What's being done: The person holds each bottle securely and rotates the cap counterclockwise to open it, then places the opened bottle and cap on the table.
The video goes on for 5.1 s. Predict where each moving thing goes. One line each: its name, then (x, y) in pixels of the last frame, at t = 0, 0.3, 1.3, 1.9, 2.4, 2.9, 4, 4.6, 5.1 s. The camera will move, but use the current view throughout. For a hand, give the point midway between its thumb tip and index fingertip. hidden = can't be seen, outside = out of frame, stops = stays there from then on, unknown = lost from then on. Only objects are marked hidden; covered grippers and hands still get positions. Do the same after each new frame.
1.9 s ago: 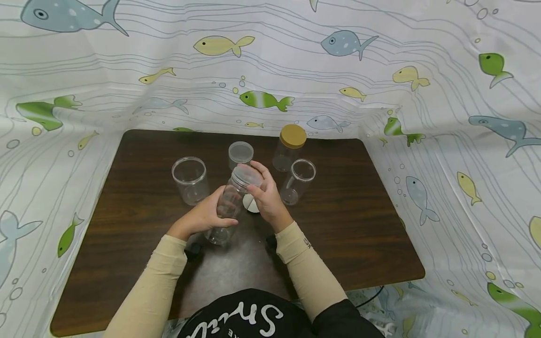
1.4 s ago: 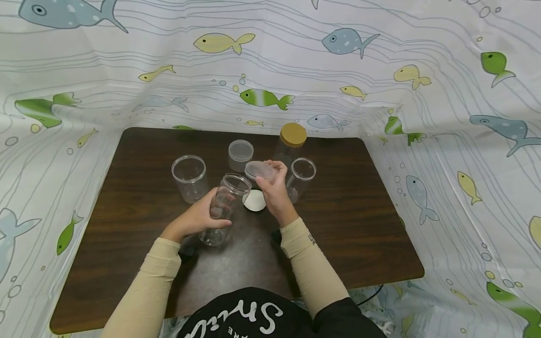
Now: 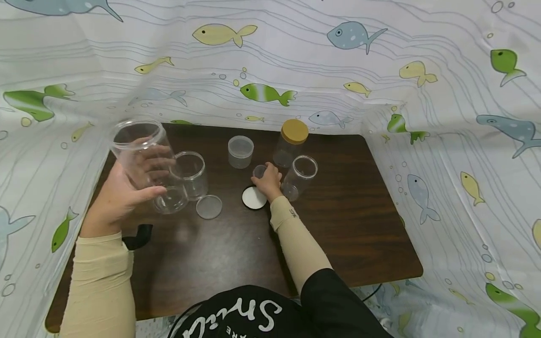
tall clear plastic jar: (152, 167) (130, 152) (160, 144) (177, 145) stops
short clear plastic jar: (240, 155) (240, 155) (240, 155) (240, 155) (240, 155) (240, 155) (240, 155) (244, 158) (242, 171)
wide translucent plastic lid: (241, 146) (241, 146) (241, 146) (241, 146) (241, 146) (241, 146) (241, 146) (245, 149) (244, 161)
left hand: (155, 163) (129, 147) (154, 141) (172, 145) (168, 155) (155, 196) (234, 163) (238, 152) (238, 164)

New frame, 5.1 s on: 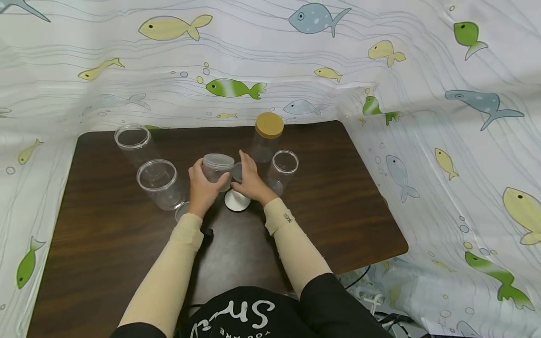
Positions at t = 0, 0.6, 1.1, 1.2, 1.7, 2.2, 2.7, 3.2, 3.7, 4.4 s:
short clear plastic jar: (217, 173) (221, 187) (219, 192) (219, 191) (211, 186) (220, 200) (209, 182) (212, 186) (220, 198) (210, 184)
wide translucent plastic lid: (218, 161) (223, 176) (221, 179) (220, 179) (212, 174) (221, 183) (209, 169) (213, 174) (220, 179) (209, 173)
left hand: (211, 166) (217, 187) (216, 193) (215, 192) (204, 186) (217, 197) (204, 182) (207, 185) (218, 195) (203, 183)
right hand: (230, 167) (217, 169) (209, 178) (209, 177) (207, 174) (213, 180) (216, 170) (207, 172) (213, 175) (208, 172)

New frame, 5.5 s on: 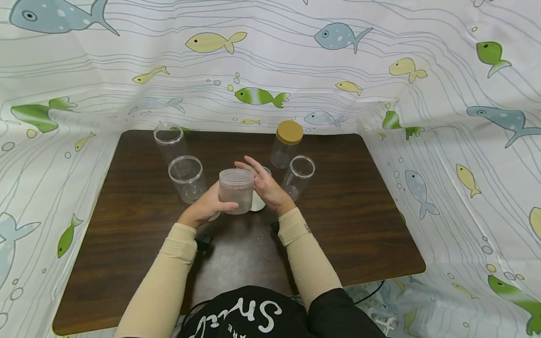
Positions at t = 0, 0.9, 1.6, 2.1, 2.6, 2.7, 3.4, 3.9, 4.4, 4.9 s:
short clear plastic jar: (236, 195) (233, 183) (239, 199) (230, 181) (232, 181) (233, 184) (235, 192) (232, 182) (238, 195) (232, 187)
wide translucent plastic lid: (237, 177) (234, 171) (241, 181) (230, 168) (233, 169) (235, 171) (235, 175) (233, 171) (239, 177) (234, 171)
left hand: (236, 191) (227, 182) (239, 196) (226, 180) (227, 180) (230, 183) (233, 187) (227, 181) (237, 191) (229, 183)
right hand: (243, 166) (234, 172) (238, 172) (242, 168) (234, 168) (234, 168) (241, 170) (234, 170) (235, 175) (244, 166)

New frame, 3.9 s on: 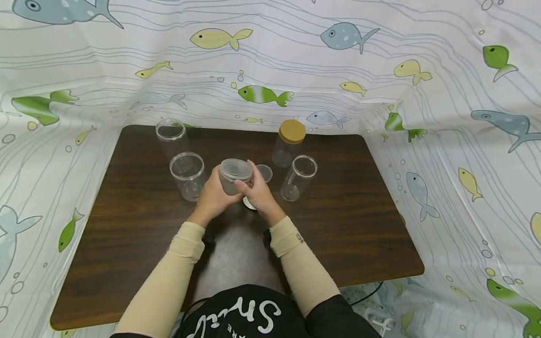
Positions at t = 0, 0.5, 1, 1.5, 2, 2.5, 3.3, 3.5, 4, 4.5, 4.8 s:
short clear plastic jar: (234, 180) (240, 194) (235, 185) (233, 179) (240, 190) (236, 188) (231, 177) stops
wide translucent plastic lid: (236, 169) (243, 176) (237, 169) (235, 166) (241, 173) (250, 162) (259, 153) (256, 153) (248, 154) (239, 156) (239, 158)
left hand: (229, 179) (239, 190) (231, 181) (228, 179) (237, 187) (232, 187) (224, 179) stops
right hand: (237, 168) (238, 174) (247, 165) (237, 168) (239, 168) (251, 160) (255, 150) (253, 151) (246, 152) (238, 156) (238, 157)

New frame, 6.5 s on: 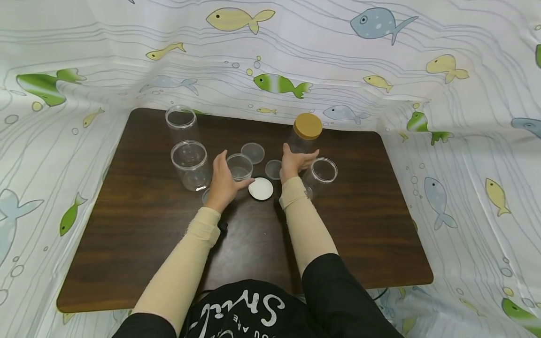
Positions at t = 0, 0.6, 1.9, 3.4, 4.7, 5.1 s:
large clear jar for the yellow lid: (301, 144) (297, 141) (256, 176) (257, 176) (256, 182) (256, 199)
yellow screw lid: (308, 126) (304, 122) (250, 147) (250, 145) (251, 150) (247, 163)
left hand: (234, 164) (236, 160) (246, 143) (246, 142) (242, 142) (243, 155)
right hand: (298, 146) (292, 140) (249, 172) (250, 170) (249, 175) (248, 189)

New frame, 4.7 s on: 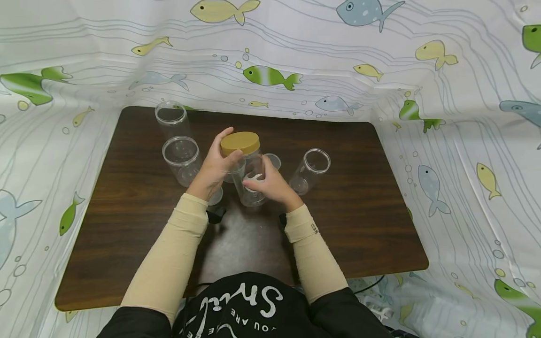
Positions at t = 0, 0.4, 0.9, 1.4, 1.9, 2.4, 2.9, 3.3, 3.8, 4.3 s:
large clear jar for the yellow lid: (248, 176) (247, 192) (249, 177) (249, 188) (248, 185) (245, 182) (247, 201) (247, 189) (250, 174) (247, 201)
yellow screw lid: (240, 144) (236, 156) (238, 145) (238, 150) (239, 149) (237, 147) (234, 164) (236, 152) (237, 144) (231, 166)
left hand: (231, 136) (232, 148) (235, 141) (226, 139) (236, 145) (232, 141) (230, 152) (235, 147) (234, 138) (219, 150)
right hand: (241, 169) (239, 183) (243, 170) (239, 178) (238, 177) (239, 175) (239, 192) (238, 179) (244, 168) (238, 186)

